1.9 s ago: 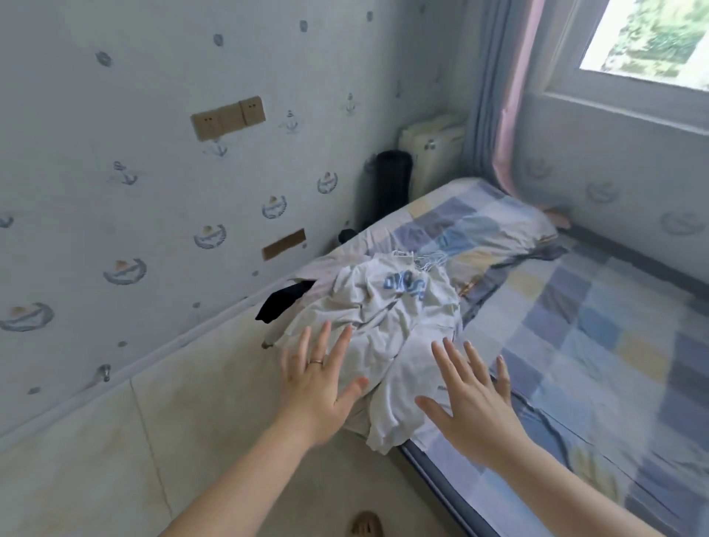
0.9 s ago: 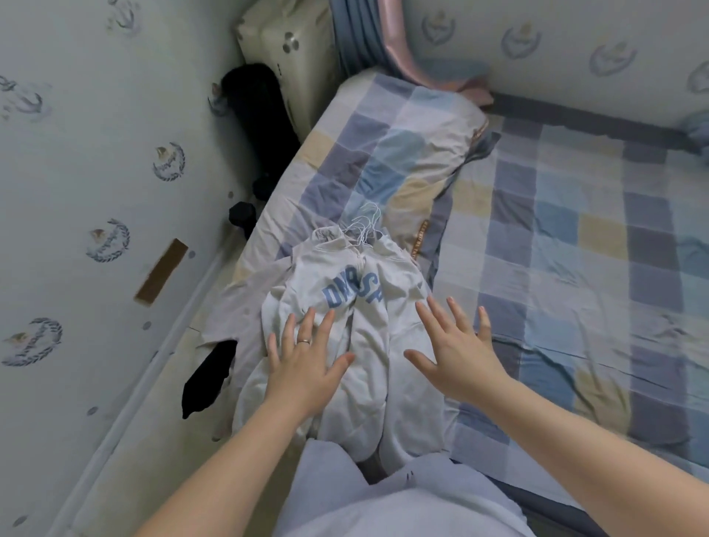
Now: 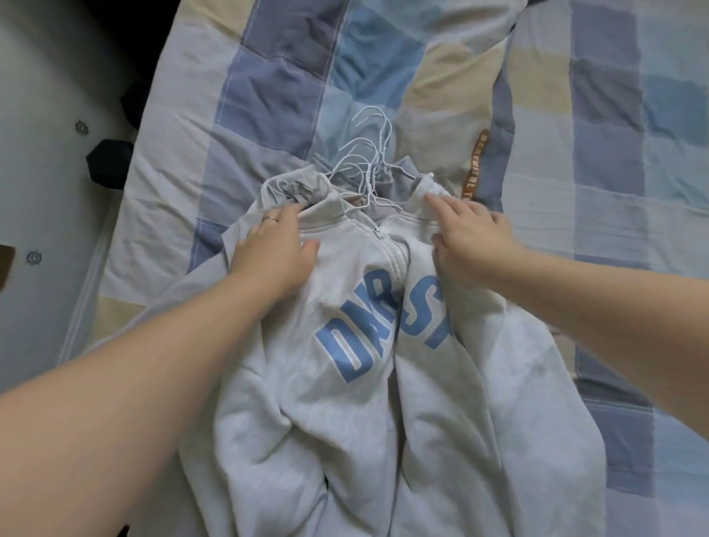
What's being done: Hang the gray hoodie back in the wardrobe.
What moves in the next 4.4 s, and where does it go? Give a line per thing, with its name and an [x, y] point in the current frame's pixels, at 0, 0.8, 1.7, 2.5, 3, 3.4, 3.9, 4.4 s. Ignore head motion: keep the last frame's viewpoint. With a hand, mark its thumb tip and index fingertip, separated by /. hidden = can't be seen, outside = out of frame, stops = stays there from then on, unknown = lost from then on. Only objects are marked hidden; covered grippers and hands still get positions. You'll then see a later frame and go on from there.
light gray zip hoodie with blue letters: [382, 387] [411, 419] hidden hidden hidden hidden hidden hidden
left hand: [313, 237]/[296, 206] [316, 258]/[310, 259] unknown
right hand: [435, 231]/[429, 191] [515, 214]/[531, 230] unknown

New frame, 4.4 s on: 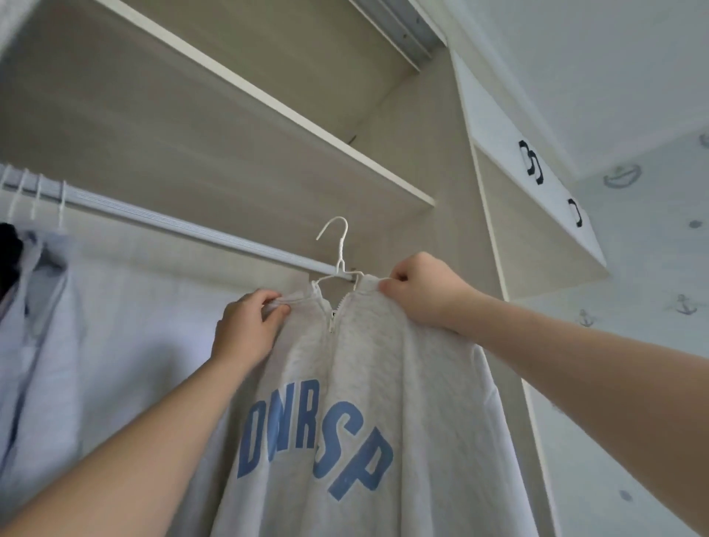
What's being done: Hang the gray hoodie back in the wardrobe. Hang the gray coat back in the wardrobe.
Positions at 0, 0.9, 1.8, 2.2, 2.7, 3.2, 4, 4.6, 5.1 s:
light gray zip hoodie with blue letters: [354, 443] [258, 399] [354, 389] [370, 391] [358, 430] [386, 496] hidden hidden hidden
left hand: [284, 305]/[281, 297] [261, 310]/[236, 304] [348, 326]/[324, 307] [363, 325]/[346, 315] [366, 347]/[348, 324] [588, 534]/[549, 450] unknown
right hand: [387, 283]/[405, 296] [271, 290]/[280, 296] [351, 355]/[357, 303] [357, 352]/[364, 308] [384, 382]/[392, 338] outside/[608, 503] unknown

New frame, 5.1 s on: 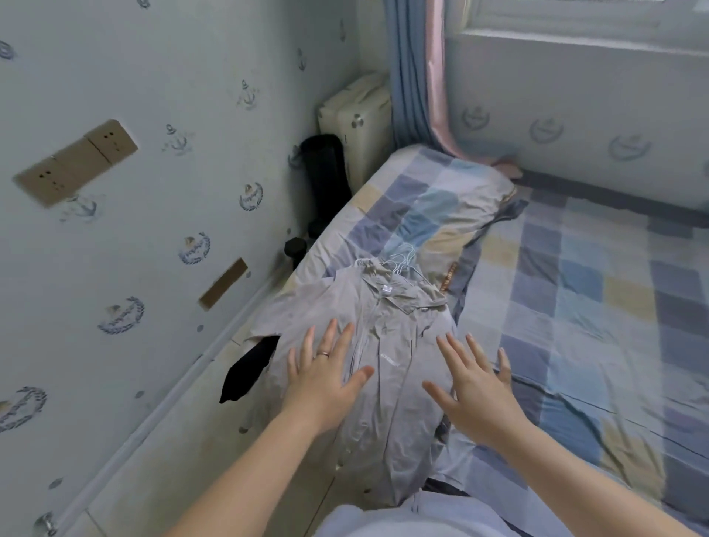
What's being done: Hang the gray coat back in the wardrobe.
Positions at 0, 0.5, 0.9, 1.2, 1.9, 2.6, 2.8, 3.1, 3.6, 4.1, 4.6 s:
gray lightweight zip coat: [377, 365] [377, 365] [377, 365] [377, 365] [366, 350] [367, 362] [352, 372] [308, 440] outside hidden hidden
left hand: [368, 361]/[349, 318] [375, 289]/[368, 266] [364, 290]/[362, 276] [363, 281]/[362, 265] [354, 268]/[353, 270] [298, 286]/[300, 286] [260, 308]/[264, 307] [151, 414]/[158, 410] outside unknown
right hand: [424, 374]/[441, 327] [421, 292]/[437, 273] [400, 290]/[415, 280] [406, 292]/[416, 279] [418, 286]/[418, 290] [401, 282]/[405, 288] [373, 287]/[380, 294] [299, 347]/[310, 358] outside unknown

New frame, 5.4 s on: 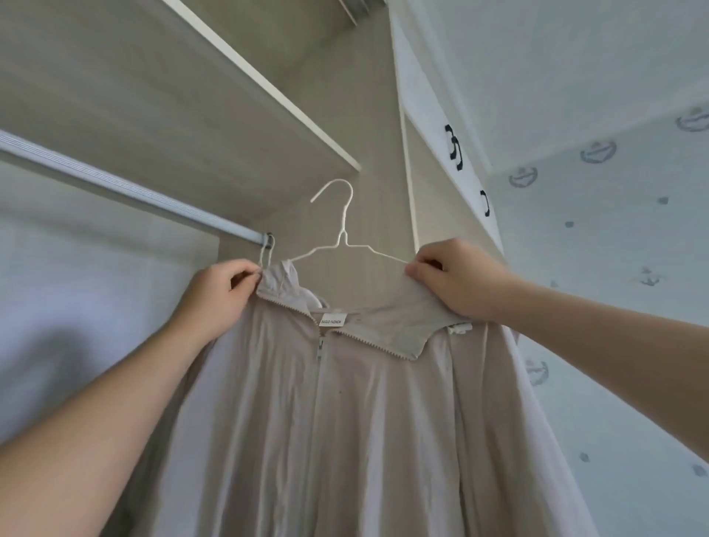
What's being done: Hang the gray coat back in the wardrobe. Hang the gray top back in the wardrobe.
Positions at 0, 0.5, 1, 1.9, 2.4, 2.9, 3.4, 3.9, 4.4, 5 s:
gray lightweight zip coat: [354, 432] [225, 373] [168, 375] [256, 380] [259, 392] [249, 447] [249, 447] hidden hidden hidden
left hand: [254, 278]/[261, 279] [185, 264]/[172, 254] [141, 275]/[102, 256] [242, 284]/[231, 275] [249, 282]/[241, 280] [298, 303]/[291, 264] [539, 415]/[517, 352] outside outside unknown
right hand: [410, 263]/[421, 282] [259, 250]/[272, 266] [183, 255]/[198, 262] [244, 329]/[257, 273] [254, 324]/[264, 281] [327, 329]/[327, 293] [602, 478]/[569, 400] outside outside unknown

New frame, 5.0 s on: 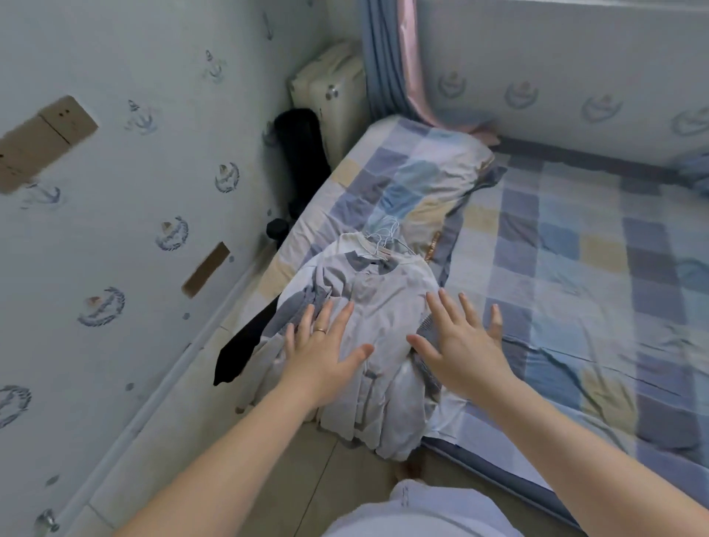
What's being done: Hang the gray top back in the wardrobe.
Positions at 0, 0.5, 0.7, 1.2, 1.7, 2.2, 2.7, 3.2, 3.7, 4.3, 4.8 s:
gray top with dark knit collar and sleeves: [366, 338] [366, 338] [366, 338] [366, 338] [362, 338] [361, 327] [365, 334] [322, 384] outside outside hidden
left hand: [368, 341]/[350, 299] [363, 281]/[353, 258] [365, 279]/[357, 262] [351, 267]/[347, 249] [343, 257]/[343, 251] [336, 250]/[333, 250] [297, 267]/[289, 277] [191, 387]/[186, 409] outside unknown
right hand: [410, 329]/[429, 285] [422, 284]/[437, 261] [410, 280]/[426, 264] [390, 276]/[401, 265] [395, 274]/[402, 264] [408, 258]/[416, 262] [397, 251]/[412, 259] [325, 311]/[341, 322] [255, 529]/outside outside unknown

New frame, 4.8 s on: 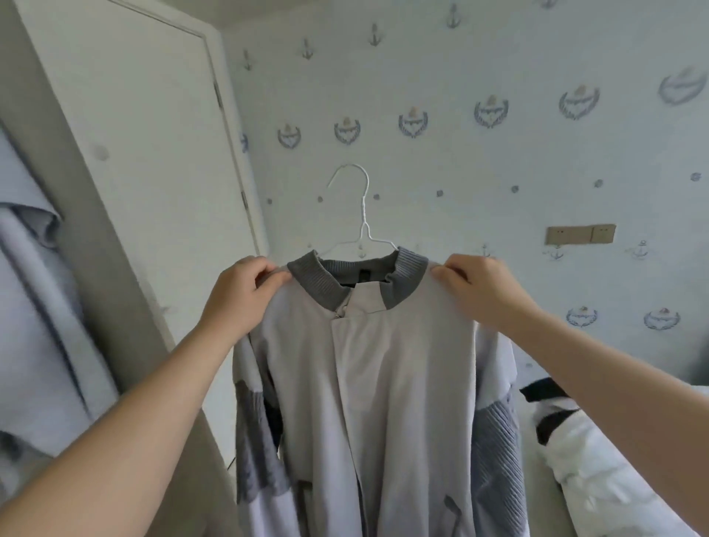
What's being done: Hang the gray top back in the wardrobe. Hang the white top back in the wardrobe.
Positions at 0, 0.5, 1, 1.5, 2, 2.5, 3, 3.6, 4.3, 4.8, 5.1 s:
gray top with dark knit collar and sleeves: [377, 410] [180, 258] outside outside outside outside outside outside outside outside hidden
left hand: [286, 273]/[276, 287] outside outside outside outside outside outside outside outside [164, 108]/[145, 32] [351, 224]/[348, 176]
right hand: [438, 268]/[456, 290] [199, 27]/[230, 76] outside outside outside outside outside outside outside [186, 156]/[208, 98] [373, 247]/[404, 200]

